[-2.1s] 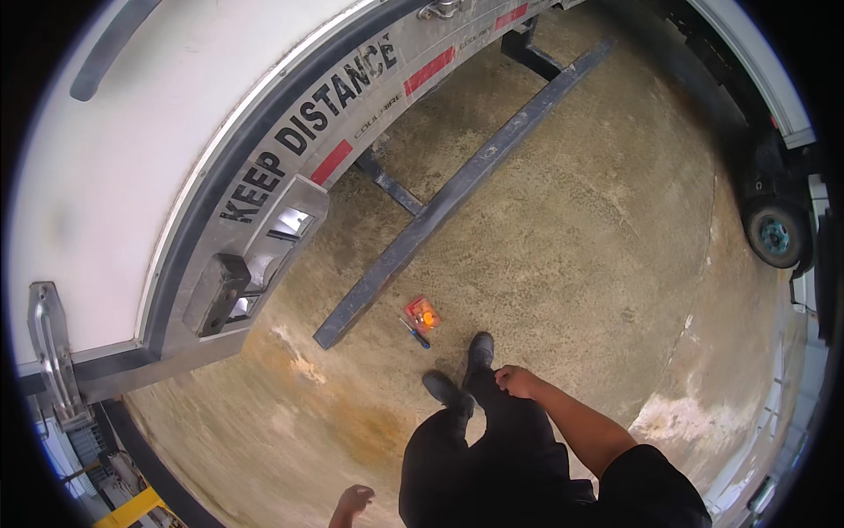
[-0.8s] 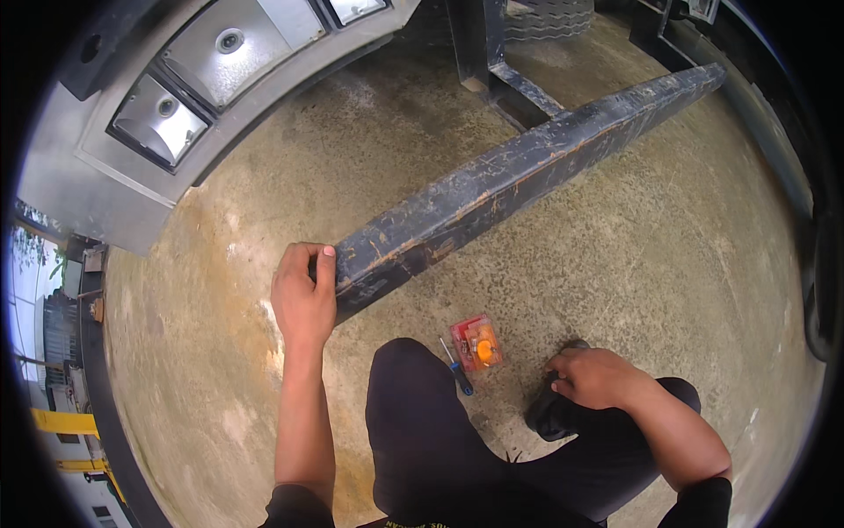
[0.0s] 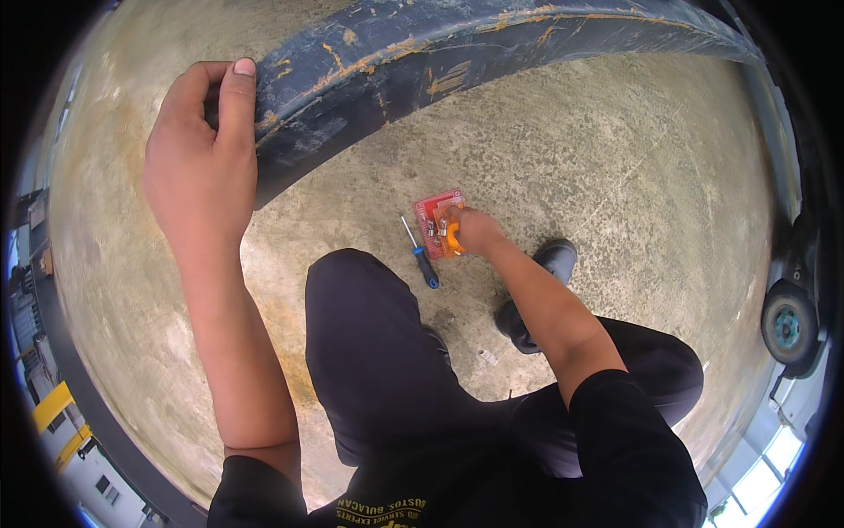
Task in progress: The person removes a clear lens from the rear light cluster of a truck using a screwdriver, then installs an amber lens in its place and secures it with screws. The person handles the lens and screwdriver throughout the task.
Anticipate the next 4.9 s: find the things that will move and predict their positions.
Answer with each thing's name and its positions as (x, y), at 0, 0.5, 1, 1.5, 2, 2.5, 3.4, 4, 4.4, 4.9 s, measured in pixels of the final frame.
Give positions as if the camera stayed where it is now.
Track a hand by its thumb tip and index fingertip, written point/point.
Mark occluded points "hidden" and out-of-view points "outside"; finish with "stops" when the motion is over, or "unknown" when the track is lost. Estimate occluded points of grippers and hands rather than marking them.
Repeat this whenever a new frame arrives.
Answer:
small clear bulb: hidden (453, 220) (479, 231) hidden hidden hidden hidden hidden hidden hidden
left hand: (244, 60)/(234, 81) (249, 61)/(235, 81) (259, 84)/(248, 97) (277, 74)/(269, 94) (274, 78)/(269, 94) (264, 86)/(257, 99) (265, 97)/(259, 109) (271, 81)/(267, 94) stops
right hand: (458, 232)/(449, 215) (449, 231)/(450, 213) (484, 234)/(484, 223) unknown

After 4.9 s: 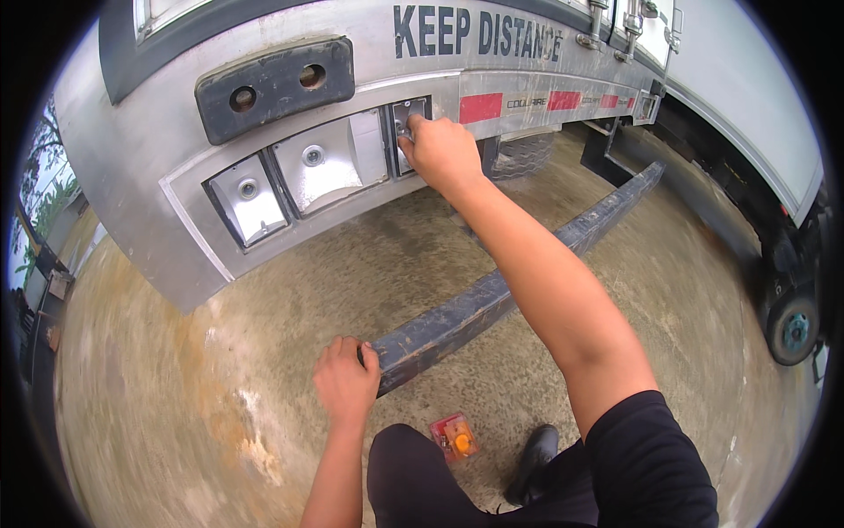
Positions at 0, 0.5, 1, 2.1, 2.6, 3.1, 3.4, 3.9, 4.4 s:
small clear bulb: (409, 135) (399, 131) (393, 129) (390, 130) (389, 129) (390, 128) (388, 129) (393, 129) hidden
right hand: (400, 140)/(417, 135) (400, 143)/(412, 133) (400, 139)/(407, 136) (392, 141)/(403, 133) (392, 141)/(403, 132) (393, 142)/(404, 132) (398, 140)/(402, 130) (397, 145)/(408, 134) (481, 434)/(488, 436)

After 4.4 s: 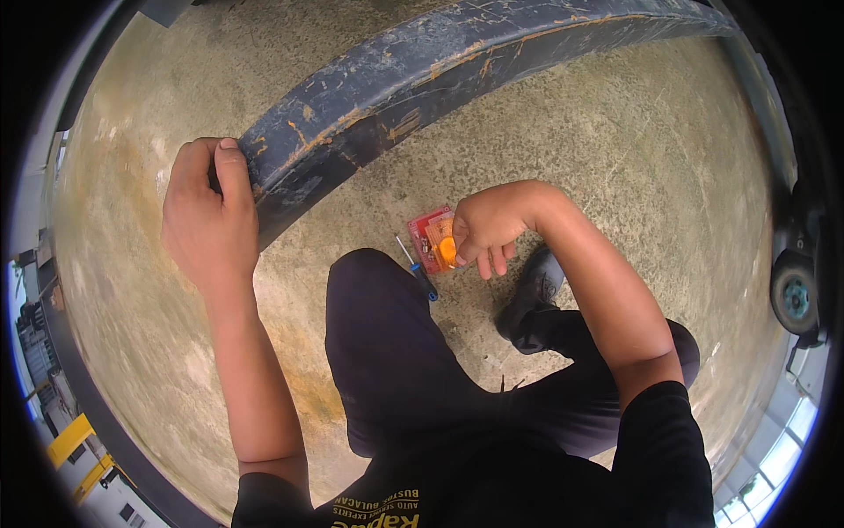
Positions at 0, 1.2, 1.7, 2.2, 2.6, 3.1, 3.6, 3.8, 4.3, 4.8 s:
amber lens: (444, 243) (444, 243) (444, 243) (444, 243) (444, 242) (468, 239) (450, 232) (448, 229) (492, 220) (499, 207)
small metal screw: hidden (459, 242) (484, 231) hidden hidden hidden hidden hidden hidden hidden
left hand: (225, 141)/(224, 154) (222, 146)/(222, 152) (219, 147)/(222, 152) (219, 147)/(222, 156) (222, 147)/(225, 154) (231, 144)/(229, 153) (236, 142)/(233, 152) (237, 142)/(234, 153) (247, 152)/(244, 158) (250, 155)/(248, 160)
right hand: (471, 261)/(480, 261) (460, 254)/(466, 245) (492, 236)/(494, 226) (453, 250)/(462, 236) (457, 243)/(465, 237) (479, 235)/(484, 227) (471, 239)/(466, 225) (472, 239)/(463, 223) (505, 220)/(510, 207) (509, 203)/(512, 191)

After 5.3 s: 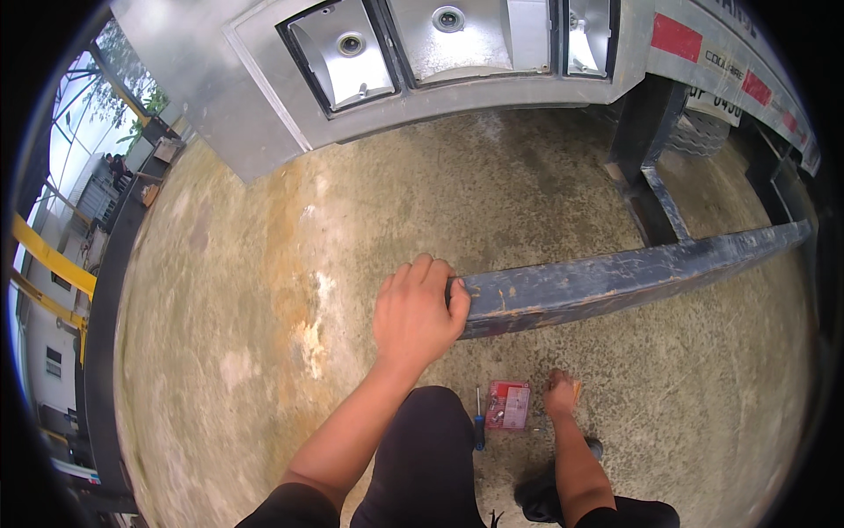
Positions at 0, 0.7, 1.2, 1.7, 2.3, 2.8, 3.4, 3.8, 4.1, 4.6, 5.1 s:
clear lens: (517, 407) (517, 407) (517, 407) (549, 374) stops
round clear bulb: (497, 407) (497, 407) (497, 407) (497, 407) (494, 401) (505, 400) (585, 425) (589, 445) (550, 417) (372, 60) (374, 44)
left hand: (453, 283)/(446, 281) (449, 271)/(439, 273) (449, 271)/(440, 273) (447, 269)/(436, 269) (446, 269)/(437, 273) (447, 273)/(441, 278) (480, 303)/(484, 283) (551, 457)/(565, 429) (520, 414)/(529, 378) (470, 281)/(459, 276) (476, 278)/(463, 280)
right hand: (549, 383)/(552, 373) (534, 399)/(537, 394) (522, 410)/(531, 409) (552, 380)/(562, 380) (501, 407)/(493, 398) (506, 408)/(510, 394) (580, 436)/(606, 408) (583, 448)/(608, 417) (555, 422)/(573, 382) (397, 79)/(415, 50) (398, 59)/(416, 37)

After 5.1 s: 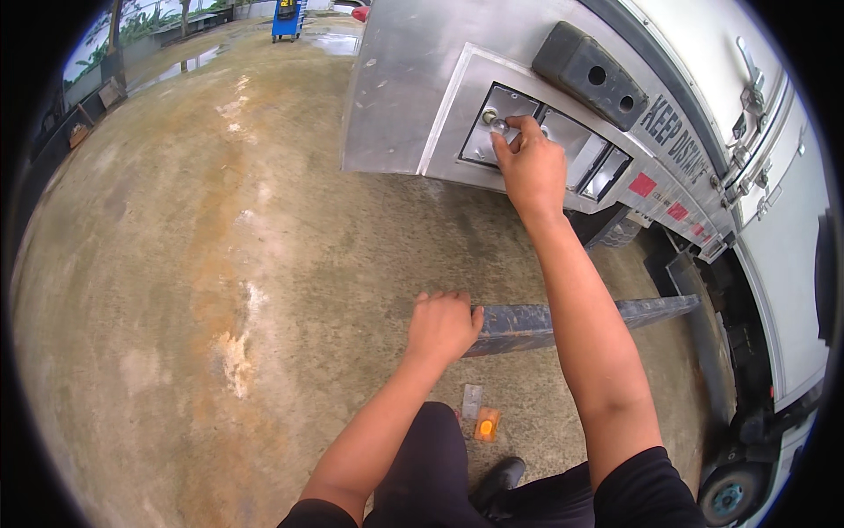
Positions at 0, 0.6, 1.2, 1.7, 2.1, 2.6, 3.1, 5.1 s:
round clear bulb: (437, 438) (437, 438) (437, 438) (437, 438) (437, 438) (430, 445) (578, 322) (546, 141)
left hand: (476, 311)/(458, 312) (477, 311)/(460, 312) (475, 311)/(459, 310) (467, 307)/(452, 304) (460, 302)/(441, 304) (457, 310)/(445, 312) (459, 311)/(445, 312) (472, 315)/(458, 317)
right hand: (494, 138)/(509, 128) (490, 135)/(507, 125) (482, 129)/(507, 129) (508, 395)/(516, 398) (455, 432)/(455, 429) (418, 452)/(420, 445) (550, 337)/(539, 327) (539, 144)/(558, 143)

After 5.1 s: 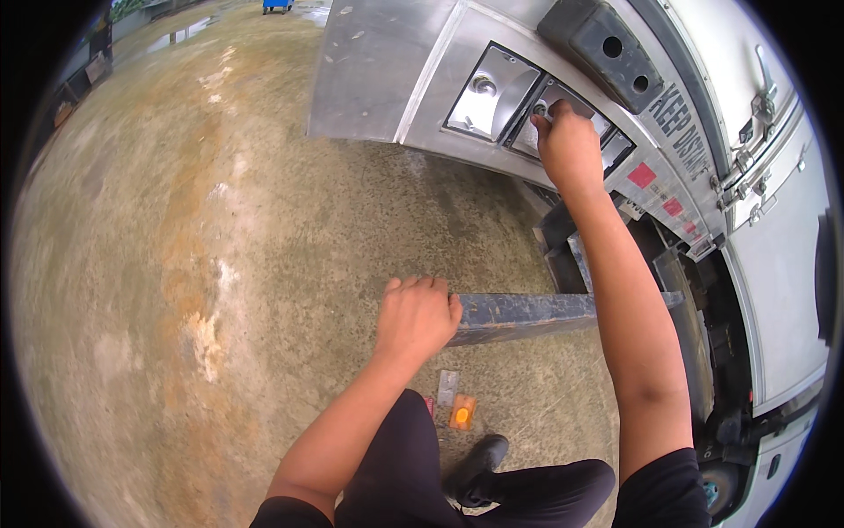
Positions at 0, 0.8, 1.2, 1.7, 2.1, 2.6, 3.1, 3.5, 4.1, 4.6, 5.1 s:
left hand: (450, 297)/(435, 299) (447, 292)/(432, 292) (444, 291)/(428, 294) (443, 291)/(428, 294) (445, 291)/(429, 294) (446, 292)/(431, 294) (446, 292)/(431, 294) (439, 291)/(425, 290) (425, 273)/(405, 280) (421, 272)/(401, 278) (415, 270)/(399, 277)
right hand: (535, 116)/(556, 118) (532, 114)/(551, 115) (549, 131)/(554, 114) (541, 123)/(544, 104) (542, 125)/(548, 112) (536, 119)/(545, 108) (529, 117)/(546, 105) (532, 321)/(534, 315) (443, 416)/(440, 417) (398, 421)/(396, 412) (410, 411)/(411, 407)

